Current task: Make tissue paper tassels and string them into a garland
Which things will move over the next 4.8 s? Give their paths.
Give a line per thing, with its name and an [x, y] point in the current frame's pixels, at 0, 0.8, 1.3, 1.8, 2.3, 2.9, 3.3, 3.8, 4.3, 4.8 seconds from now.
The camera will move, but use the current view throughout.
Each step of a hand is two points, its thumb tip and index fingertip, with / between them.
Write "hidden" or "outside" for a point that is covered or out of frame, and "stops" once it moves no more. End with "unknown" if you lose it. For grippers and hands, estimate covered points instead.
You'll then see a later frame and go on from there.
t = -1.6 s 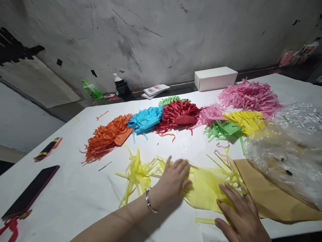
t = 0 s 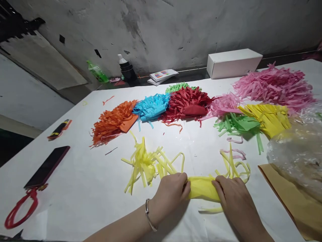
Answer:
yellow fringed tissue sheet: [201, 188] [206, 188] [206, 195] [202, 192] [198, 193] [202, 194] [200, 193] [204, 196] [205, 197] [206, 193]
left hand: [186, 182]/[183, 190] [201, 202]/[202, 188] [191, 200]/[197, 201] [186, 184]/[184, 193] [192, 195]/[195, 201] [187, 187]/[186, 195] [194, 193]/[194, 198] [194, 193]/[196, 198] [192, 189]/[193, 196] [200, 196]/[199, 203]
right hand: [215, 182]/[217, 188] [216, 199]/[208, 195] [232, 206]/[217, 197] [221, 189]/[220, 186] [206, 199]/[200, 197] [224, 190]/[221, 194] [210, 194]/[208, 202] [226, 203]/[214, 200] [225, 200]/[219, 202] [218, 201]/[206, 197]

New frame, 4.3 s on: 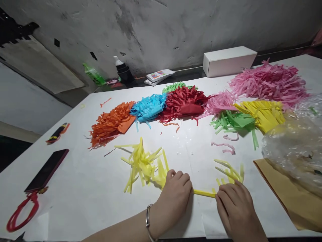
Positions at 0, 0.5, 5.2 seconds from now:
yellow fringed tissue sheet: [202, 193] [203, 191] [223, 195]
left hand: [190, 186]/[191, 193] [198, 192]/[197, 199] [211, 191]/[219, 195]
right hand: [221, 195]/[216, 197] [214, 196]/[203, 194] unknown

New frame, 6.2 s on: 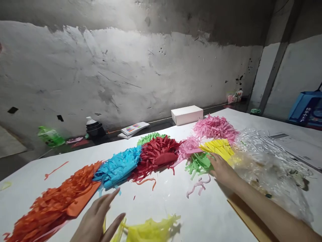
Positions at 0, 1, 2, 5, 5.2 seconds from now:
green fringed tissue sheet: hidden [211, 214] [202, 220] hidden outside
folded stack of green fringed tissue: [200, 163] [212, 214] [198, 228] [184, 170] [184, 174]
left hand: [124, 213]/[121, 192] [208, 205]/[209, 218] [193, 217]/[195, 229] [193, 186]/[199, 179] [213, 228]/[211, 199]
right hand: [207, 167]/[204, 157] [213, 201]/[208, 202] [216, 216]/[219, 223] unknown

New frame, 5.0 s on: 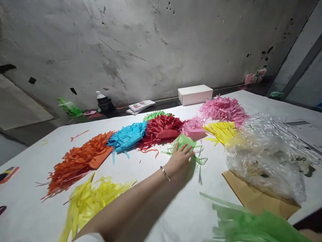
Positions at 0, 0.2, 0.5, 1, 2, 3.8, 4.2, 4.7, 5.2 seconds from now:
green fringed tissue sheet: hidden [229, 211] [209, 204] [206, 207] [190, 231] [175, 213] [172, 209] [178, 206] [167, 208]
left hand: [190, 159]/[197, 155] [202, 191]/[204, 170] [194, 199]/[209, 184] [198, 222]/[207, 227] outside [163, 236]/[168, 237] [160, 210]/[157, 220] [161, 207]/[158, 216] [160, 206]/[157, 216]

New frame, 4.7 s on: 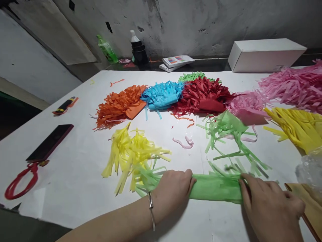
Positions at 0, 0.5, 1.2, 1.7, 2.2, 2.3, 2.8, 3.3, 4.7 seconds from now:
green fringed tissue sheet: [211, 188] [200, 185] [207, 207] [206, 200] [206, 203] [203, 205] [207, 210] [203, 207] [209, 208]
left hand: [191, 179]/[186, 183] [191, 177]/[186, 184] [197, 214]/[199, 216] [189, 191]/[188, 200] [199, 204]/[200, 197] [196, 201]/[201, 204] [189, 206]/[194, 211] [193, 208]/[197, 210] [193, 201]/[198, 208]
right hand: [243, 178]/[243, 175] [226, 207]/[206, 194] [229, 227]/[215, 213] [224, 192]/[227, 203] [214, 209]/[208, 207] [211, 211]/[205, 205] [232, 223]/[223, 216] [222, 221]/[209, 216] [237, 222]/[223, 215]

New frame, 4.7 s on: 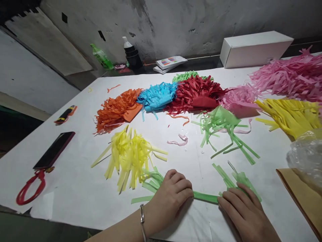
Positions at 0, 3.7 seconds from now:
green fringed tissue sheet: [205, 198] outside
left hand: [190, 192]/[195, 198] outside
right hand: [231, 208]/[218, 202] outside

